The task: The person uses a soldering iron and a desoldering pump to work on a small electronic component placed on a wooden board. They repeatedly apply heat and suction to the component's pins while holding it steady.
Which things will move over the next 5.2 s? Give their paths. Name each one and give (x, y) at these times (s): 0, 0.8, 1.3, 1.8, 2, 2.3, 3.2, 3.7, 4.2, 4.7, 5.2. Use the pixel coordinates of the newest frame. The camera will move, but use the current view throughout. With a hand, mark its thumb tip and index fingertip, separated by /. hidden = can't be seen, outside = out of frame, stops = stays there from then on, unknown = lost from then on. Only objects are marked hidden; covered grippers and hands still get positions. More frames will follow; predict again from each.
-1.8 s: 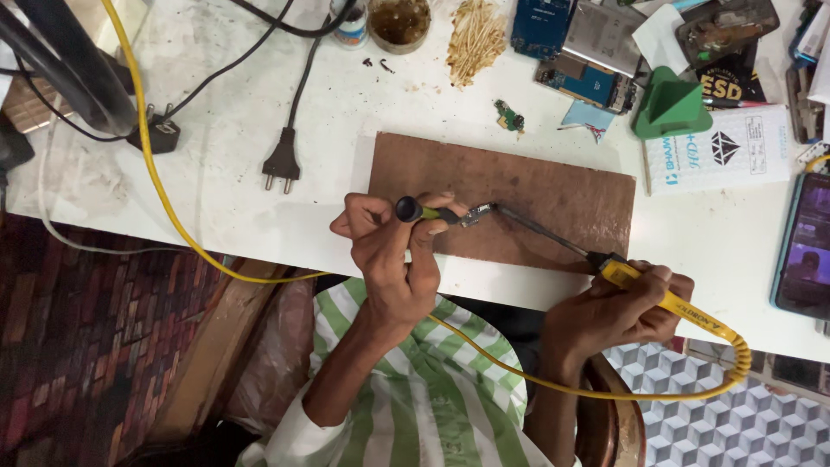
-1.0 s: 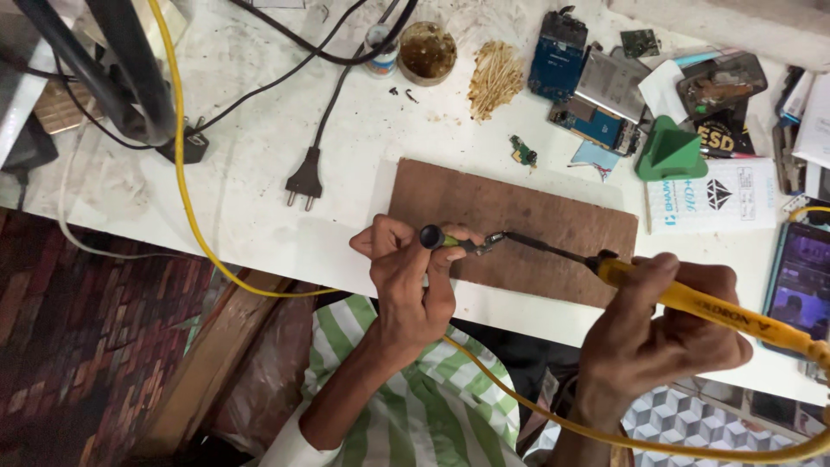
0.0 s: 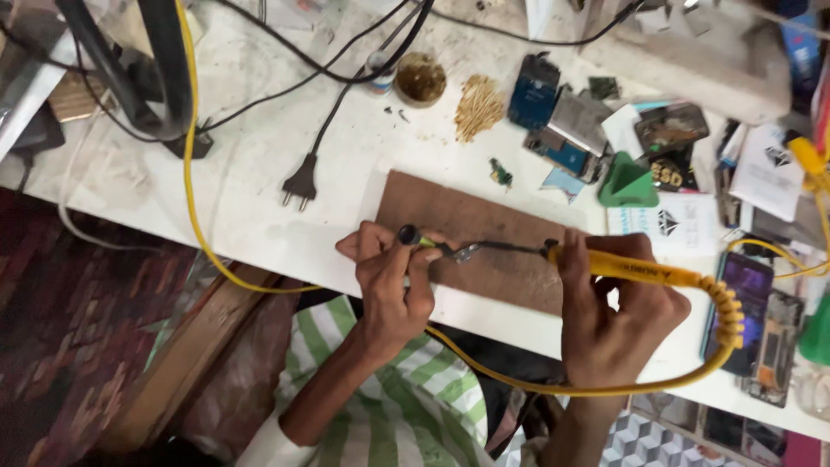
yellow soldering iron: (578, 259) (587, 254) (585, 252) (569, 264) (562, 263) (607, 279) (525, 124) (493, 117) (561, 161) (611, 279) (605, 289)
black and green screwdriver: (429, 243) (431, 239) (418, 234) (411, 235) (407, 238) (398, 226) (387, 229) (402, 250) (403, 230) (407, 214) (392, 188)
small circuit board with metal connector: (466, 252) (466, 252) (466, 252) (466, 252) (466, 252) (466, 252) (466, 252) (466, 252) (466, 252) (444, 252) (443, 235)
left hand: (419, 246)/(438, 241) (422, 247)/(436, 245) (415, 245)/(431, 235) (413, 242)/(429, 247) (410, 240)/(429, 241) (394, 237)/(412, 233) (389, 237)/(405, 234) (398, 249)/(410, 255) (399, 236)/(415, 232) (411, 218)/(425, 226) (396, 196)/(413, 196)
right hand: (578, 229)/(580, 251) (590, 214)/(590, 241) (580, 232)/(585, 257) (567, 247)/(570, 270) (558, 237)/(564, 269) (648, 268)/(625, 288) (537, 135)/(536, 118) (495, 133)/(489, 118) (575, 179)/(575, 151) (665, 296)/(625, 279) (653, 309)/(616, 288)

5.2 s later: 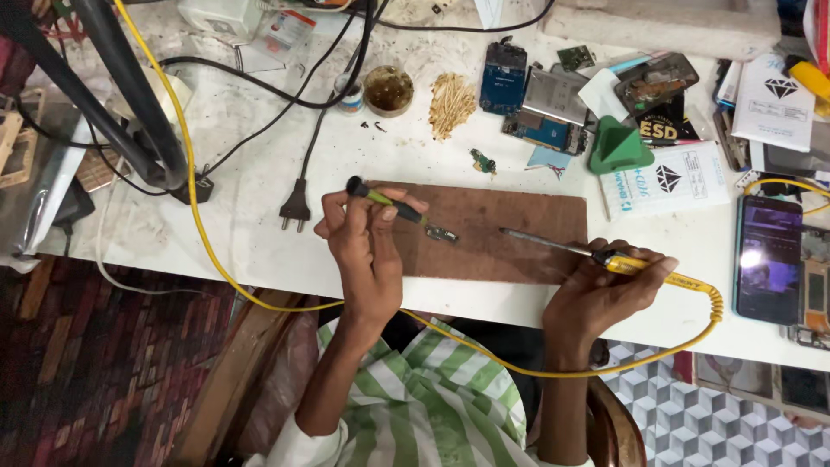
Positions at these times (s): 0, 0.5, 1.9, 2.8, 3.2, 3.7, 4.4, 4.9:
yellow soldering iron: (622, 263) (615, 272) (605, 275) (585, 274) (586, 275) (582, 274) (581, 278) (605, 293)
black and green screwdriver: (384, 200) (385, 198) (397, 223) (416, 220) (419, 219) (419, 219) (419, 221) (410, 217)
left hand: (388, 206)/(404, 204) (390, 206)/(402, 207) (395, 220)/(413, 214) (415, 229)/(427, 218) (412, 231)/(430, 214) (421, 226)/(431, 227) (420, 230)/(433, 222) (412, 225)/(423, 208)
right hand: (676, 275)/(635, 260) (666, 270)/(625, 267) (662, 275)/(622, 271) (638, 270)/(602, 277) (638, 271)/(599, 277) (635, 267)/(597, 272) (634, 272)/(591, 283) (663, 292)/(617, 296)

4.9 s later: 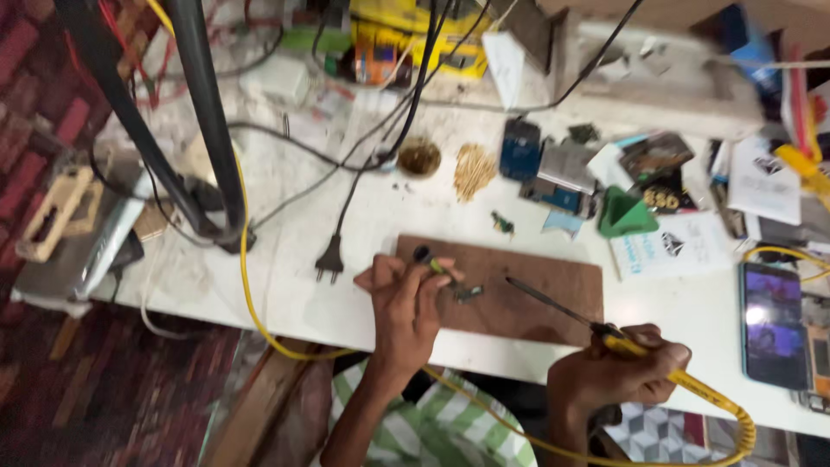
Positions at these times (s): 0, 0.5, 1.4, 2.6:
yellow soldering iron: (625, 346) (623, 319) (605, 331) (613, 292)
black and green screwdriver: (438, 267) (445, 261) (433, 272) (447, 288)
left hand: (440, 275)/(450, 259) (438, 271)/(456, 258) (436, 273)/(450, 266) outside/(695, 441)
right hand: (683, 349)/(638, 350) (669, 325)/(632, 324) (655, 326)/(620, 334) (658, 292)/(624, 291)

